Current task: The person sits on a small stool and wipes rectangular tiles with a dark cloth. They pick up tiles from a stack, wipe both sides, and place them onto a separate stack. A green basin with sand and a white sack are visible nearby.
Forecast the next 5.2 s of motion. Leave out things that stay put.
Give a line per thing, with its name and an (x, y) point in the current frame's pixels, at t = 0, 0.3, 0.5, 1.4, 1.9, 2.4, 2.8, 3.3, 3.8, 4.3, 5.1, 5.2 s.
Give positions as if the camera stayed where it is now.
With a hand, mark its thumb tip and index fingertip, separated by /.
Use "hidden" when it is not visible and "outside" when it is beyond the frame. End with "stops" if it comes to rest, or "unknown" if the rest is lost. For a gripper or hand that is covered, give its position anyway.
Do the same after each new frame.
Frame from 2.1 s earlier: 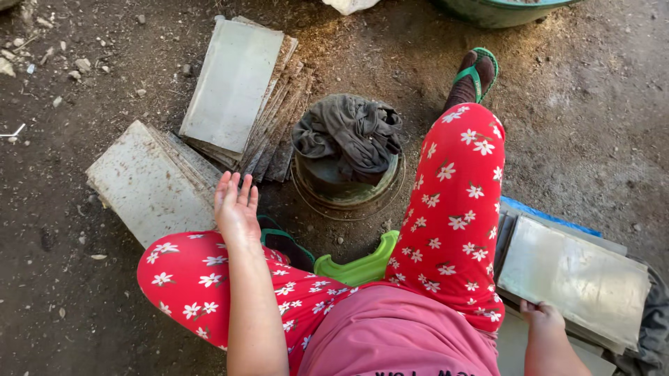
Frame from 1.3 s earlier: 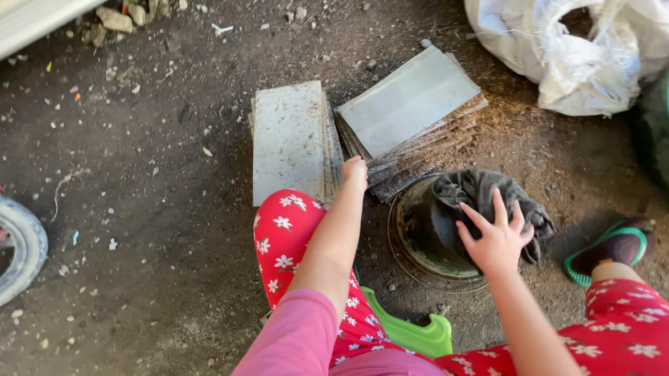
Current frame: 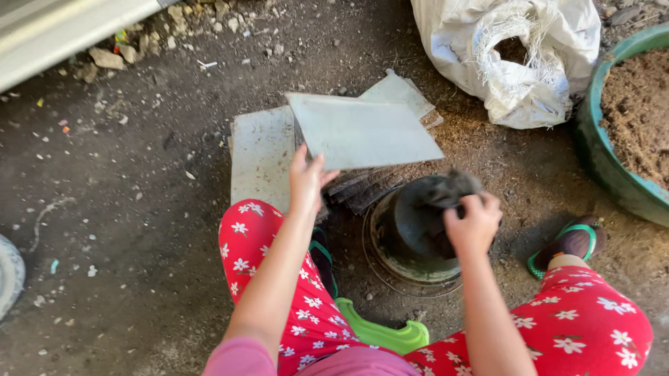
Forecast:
dark cloth: (455, 201) (490, 178) (377, 209) (491, 120) (445, 143) (407, 155) (482, 194) (568, 183) (603, 165) (605, 165) (396, 183) (434, 168)
gray rectangular tile with a dark spot: (361, 132) (401, 194) (426, 205) (425, 205) (412, 210) (412, 205) (400, 200) (423, 199) (417, 203) (394, 220) (428, 224) (426, 224)
left hand: (320, 153)/(310, 140) (339, 228)/(333, 214) (348, 231)/(347, 227) (342, 201)/(345, 202) (340, 204)/(344, 206) (339, 204)/(342, 204) (338, 211)/(343, 212) (423, 204)/(410, 203) (514, 199)/(523, 175) (441, 139)/(415, 129) (346, 202)/(346, 208) (344, 200)/(345, 206)
right hand: (456, 209)/(464, 204) (488, 189)/(501, 185) (389, 217)/(393, 202) (485, 134)/(475, 119) (433, 155)/(422, 143) (402, 170)/(394, 157) (463, 209)/(454, 191) (596, 174)/(595, 149) (629, 163)/(630, 136) (630, 164)/(626, 138) (384, 200)/(375, 184) (418, 183)/(412, 169)

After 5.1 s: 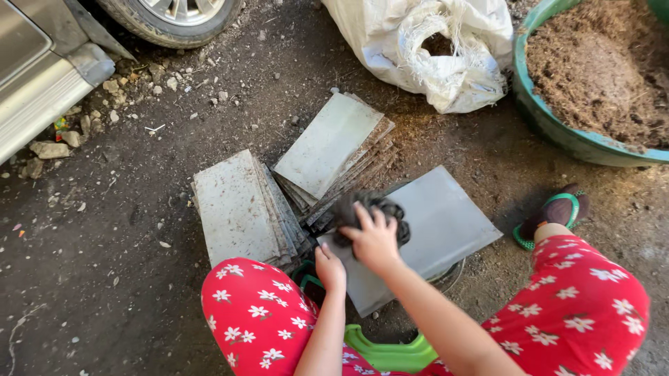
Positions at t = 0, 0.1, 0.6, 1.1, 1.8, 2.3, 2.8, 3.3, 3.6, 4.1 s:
dark cloth: (368, 217) (399, 190) (390, 193) (493, 207) (344, 176) (475, 175) (499, 210) (524, 178) (364, 186) (349, 185)
gray rectangular tile with a dark spot: (411, 237) (409, 237) (397, 240) (391, 235) (389, 199) (372, 201) (417, 222) (408, 236) (405, 236) (400, 228)
left hand: (327, 242)/(329, 246) (324, 241)/(327, 245) (313, 237)/(317, 242) (309, 231)/(312, 234) (294, 201)/(295, 201) (287, 207)/(289, 204) (329, 254)/(333, 250) (327, 250)/(334, 237) (318, 203)/(340, 200) (314, 222)/(318, 225)
right hand: (361, 238)/(348, 224) (389, 210)/(379, 198) (390, 208)/(383, 198) (488, 210)/(491, 197) (349, 192)/(334, 179) (491, 156)/(487, 140) (509, 181)/(500, 167) (529, 179)/(520, 166) (377, 201)/(365, 194) (348, 195)/(342, 182)

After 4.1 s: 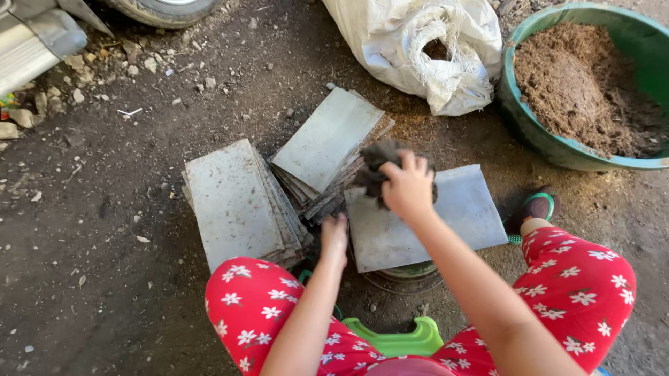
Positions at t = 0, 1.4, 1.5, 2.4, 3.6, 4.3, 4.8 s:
dark cloth: (389, 173) (482, 180) (509, 176) (563, 135) (462, 160) (428, 212) (521, 207)
gray rectangular tile with a dark spot: (426, 218) (406, 216) (412, 218) (424, 217) (397, 230) (407, 229) (391, 222)
left hand: (340, 211)/(342, 215) (350, 236)/(352, 235) (354, 244)/(355, 243) (468, 185)/(465, 152) (335, 235)/(333, 244) (334, 229)/(331, 238) (313, 216)/(312, 220)
right hand: (388, 184)/(382, 171) (473, 203)/(471, 189) (493, 187)/(489, 172) (562, 141)/(565, 120) (452, 172)/(447, 166) (414, 238)/(405, 224) (531, 196)/(539, 183)

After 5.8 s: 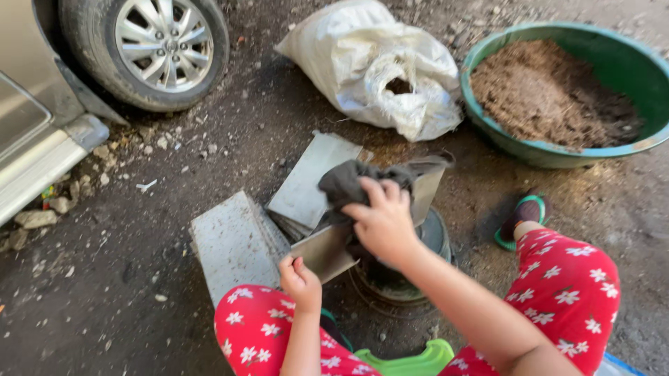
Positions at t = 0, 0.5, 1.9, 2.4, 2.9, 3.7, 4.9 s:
dark cloth: (366, 193) (444, 198) (429, 231) (429, 231) (429, 231) (432, 213) (434, 218)
gray rectangular tile with a dark spot: (368, 225) (334, 234) outside outside hidden hidden hidden
left hand: (297, 258)/(295, 256) (263, 259)/(264, 256) (299, 255)/(302, 249) (310, 261)/(310, 255) (272, 189)/(266, 185) (309, 209)/(311, 211) (315, 229)/(302, 220)
right hand: (367, 219)/(353, 206) (447, 188)/(446, 175) outside outside (481, 222)/(488, 196) (395, 229)/(392, 216) (406, 240)/(411, 210)

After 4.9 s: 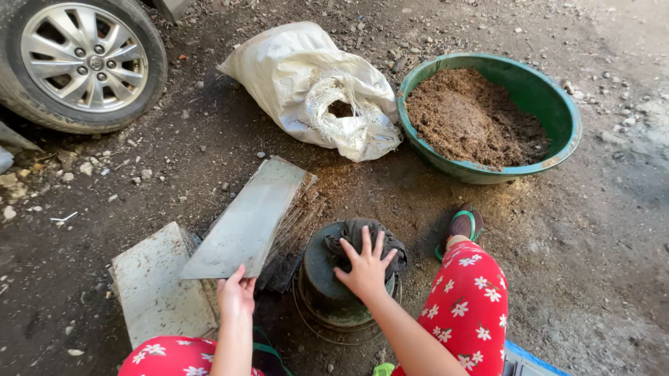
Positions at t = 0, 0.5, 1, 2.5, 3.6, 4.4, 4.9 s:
dark cloth: (368, 245) (390, 219) (279, 299) (383, 177) (402, 197) (395, 162) (397, 170)
gray rectangular tile: (246, 221) (288, 263) (326, 264) (320, 260) (318, 259) (335, 261) (319, 259)
left hand: (243, 265)/(230, 256) (265, 319)/(260, 308) (291, 322)/(295, 319) (275, 304)/(272, 296) (303, 273)/(299, 277) (362, 178)/(371, 168) (375, 256)/(384, 234)
right hand: (339, 272)/(342, 239) (398, 212)/(398, 196) (288, 313)/(276, 297) (355, 177)/(358, 168) (410, 198)/(398, 182) (401, 170)/(396, 158) (405, 172)/(400, 157)

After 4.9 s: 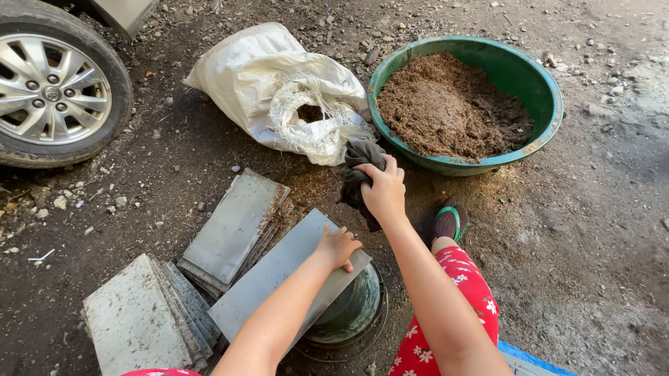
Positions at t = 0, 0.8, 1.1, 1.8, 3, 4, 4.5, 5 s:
dark cloth: (361, 180) (369, 184) (353, 196) (257, 302) (344, 278) (274, 269) (372, 235) (399, 227)
gray rectangular tile: (290, 282) (304, 315) (316, 278) (320, 278) (300, 292) (299, 294) (298, 291) (305, 305)
left hand: (351, 271)/(360, 246) (278, 249)/(252, 240) (249, 281)/(232, 287) (251, 325)/(243, 325) (232, 320)/(232, 330) (227, 324)/(232, 335) (224, 309)/(230, 313) (295, 368)/(299, 360)
right hand: (366, 184)/(358, 168) (373, 187)/(366, 171) (356, 202)/(347, 189) (246, 327)/(236, 315) (331, 303)/(323, 290) (259, 286)/(250, 280) (374, 218)/(373, 202) (407, 213)/(411, 195)

